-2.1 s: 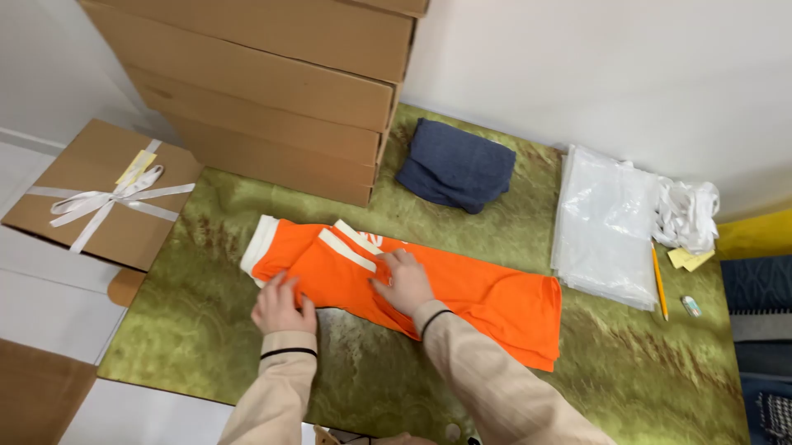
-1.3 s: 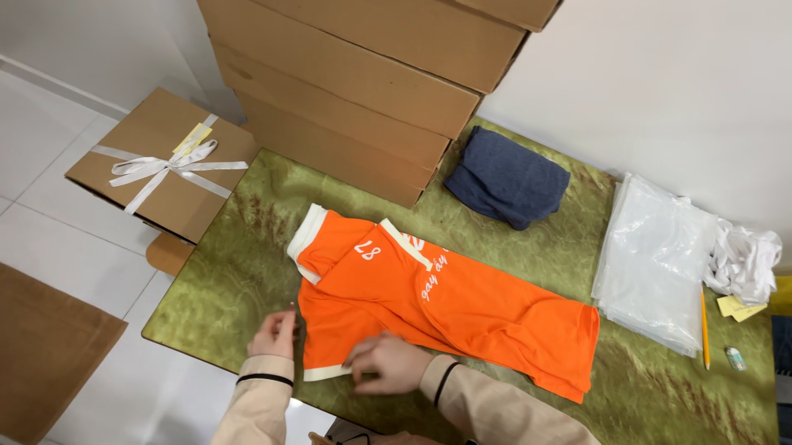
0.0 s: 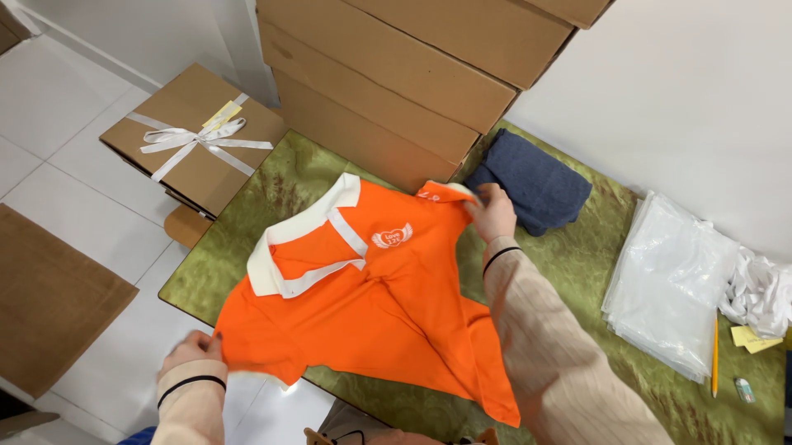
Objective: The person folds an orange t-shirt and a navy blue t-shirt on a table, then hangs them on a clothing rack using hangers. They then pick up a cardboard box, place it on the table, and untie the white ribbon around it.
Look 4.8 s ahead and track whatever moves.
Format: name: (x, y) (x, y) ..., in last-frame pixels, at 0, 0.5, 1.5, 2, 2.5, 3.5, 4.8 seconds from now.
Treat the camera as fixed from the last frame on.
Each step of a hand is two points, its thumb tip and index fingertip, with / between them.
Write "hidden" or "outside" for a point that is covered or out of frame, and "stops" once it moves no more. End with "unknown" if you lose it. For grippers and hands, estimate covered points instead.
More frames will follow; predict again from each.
orange t-shirt with white collar: (377, 303) (386, 294) (405, 292) (399, 295) (409, 305) (411, 315) (391, 343)
left hand: (215, 335)/(214, 356) (329, 294)/(301, 268) (332, 288)/(311, 268) (327, 284)/(306, 273) (314, 278)/(304, 278) (328, 298)/(311, 281) (290, 284)/(261, 275)
right hand: (468, 204)/(478, 191) (467, 343)/(480, 342) (535, 287)/(546, 289) (509, 356)/(537, 378) (534, 435)/outside (509, 414)/(508, 419) (383, 240)/(394, 226)

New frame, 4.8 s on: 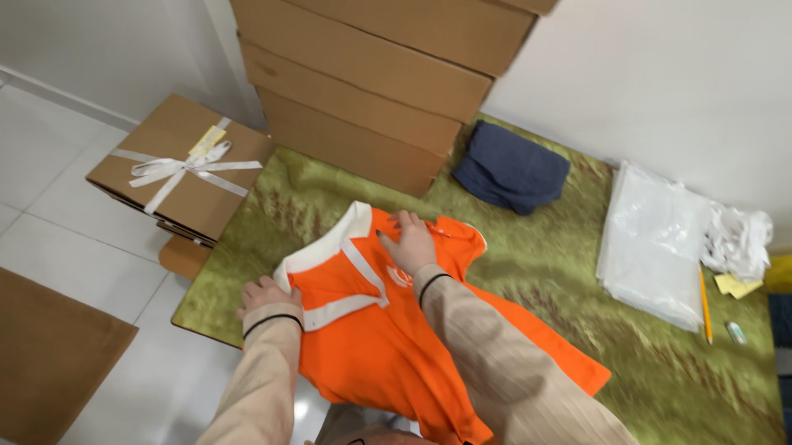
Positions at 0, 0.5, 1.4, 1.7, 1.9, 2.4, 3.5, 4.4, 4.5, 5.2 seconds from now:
orange t-shirt with white collar: (402, 334) (385, 326) (508, 406) outside outside outside outside outside outside outside
left hand: (297, 292)/(268, 288) (294, 288)/(275, 284) (489, 341)/(482, 335) outside/(630, 442) outside outside outside outside outside outside
right hand: (382, 237)/(390, 222) (356, 230)/(369, 212) (644, 428)/(629, 421) outside outside outside unknown

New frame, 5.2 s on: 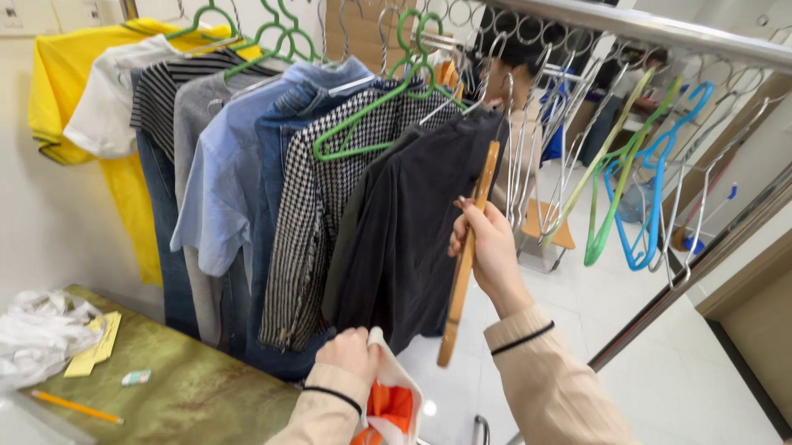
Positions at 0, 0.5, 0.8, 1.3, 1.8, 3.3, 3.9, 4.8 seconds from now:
orange t-shirt with white collar: (387, 405) outside outside outside outside outside outside outside
wooden hanger: (471, 235) (494, 351) (507, 398) (535, 408) (486, 413) (405, 373) (418, 415) outside
left hand: (374, 339)/(363, 348) (339, 366)/(330, 375) (330, 390)/(314, 410) outside outside outside outside outside
right hand: (466, 202)/(460, 209) (537, 424)/(517, 420) outside outside outside outside outside (463, 433)/outside

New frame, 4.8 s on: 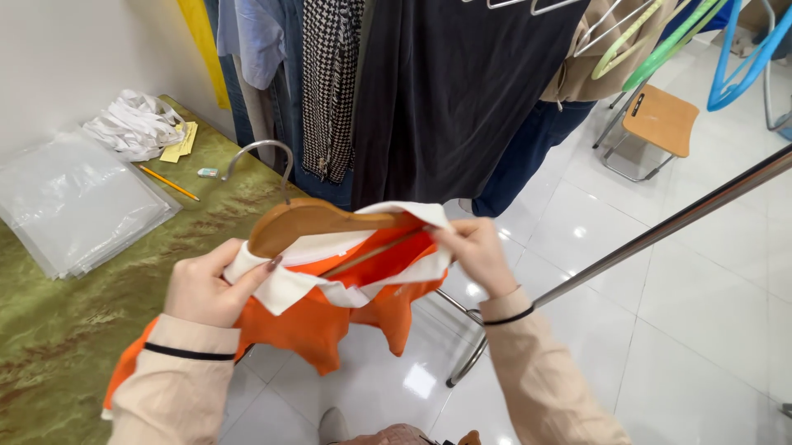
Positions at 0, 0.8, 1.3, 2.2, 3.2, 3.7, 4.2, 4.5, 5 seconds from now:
orange t-shirt with white collar: (322, 303) (364, 304) (460, 307) (410, 272) (406, 141) (453, 99) (468, 114) (471, 106) (482, 101)
wooden hanger: (303, 222) (389, 226) (490, 197) (458, 188) outside outside outside outside outside
bunch of white wire hangers: (569, 12) (569, 12) (569, 12) (569, 12) outside outside outside outside outside
left hand: (271, 265)/(261, 259) (350, 249)/(349, 232) (459, 253)/(426, 274) (425, 236)/(407, 244) (434, 29)/(416, 43) outside outside outside (335, 170)/(336, 173)
right hand: (438, 235)/(438, 247) (454, 288)/(446, 284) (494, 305)/(484, 290) (471, 274)/(465, 252) outside outside outside outside (463, 100)/(454, 86)

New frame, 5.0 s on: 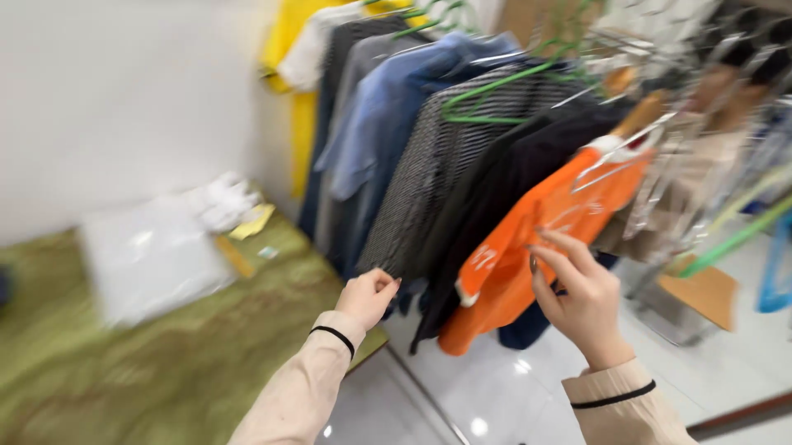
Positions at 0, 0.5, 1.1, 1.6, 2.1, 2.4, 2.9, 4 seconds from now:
navy blue t-shirt: (4, 284) (4, 284) (4, 284) (4, 284) (4, 284) outside outside outside
left hand: (395, 285)/(394, 287) outside outside outside outside outside outside outside
right hand: (535, 264)/(529, 252) (386, 433)/(382, 427) outside outside outside outside outside outside/(15, 354)

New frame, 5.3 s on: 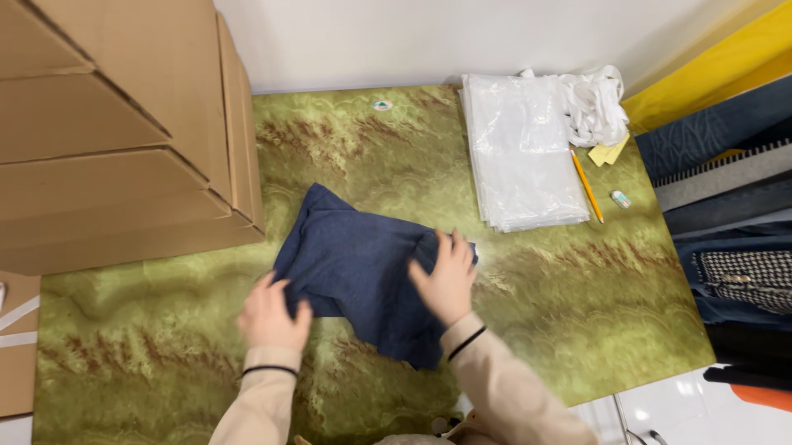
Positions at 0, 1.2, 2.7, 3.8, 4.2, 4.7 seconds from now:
navy blue t-shirt: (369, 274) (362, 324) (309, 352) (329, 343) stops
left hand: (303, 304)/(287, 284) (365, 328)/(360, 291) stops
right hand: (410, 265)/(437, 233) (448, 313)/(453, 264) (448, 321)/(472, 295) (490, 327)/(504, 329) (492, 334)/(506, 330) (500, 322)/(499, 325)

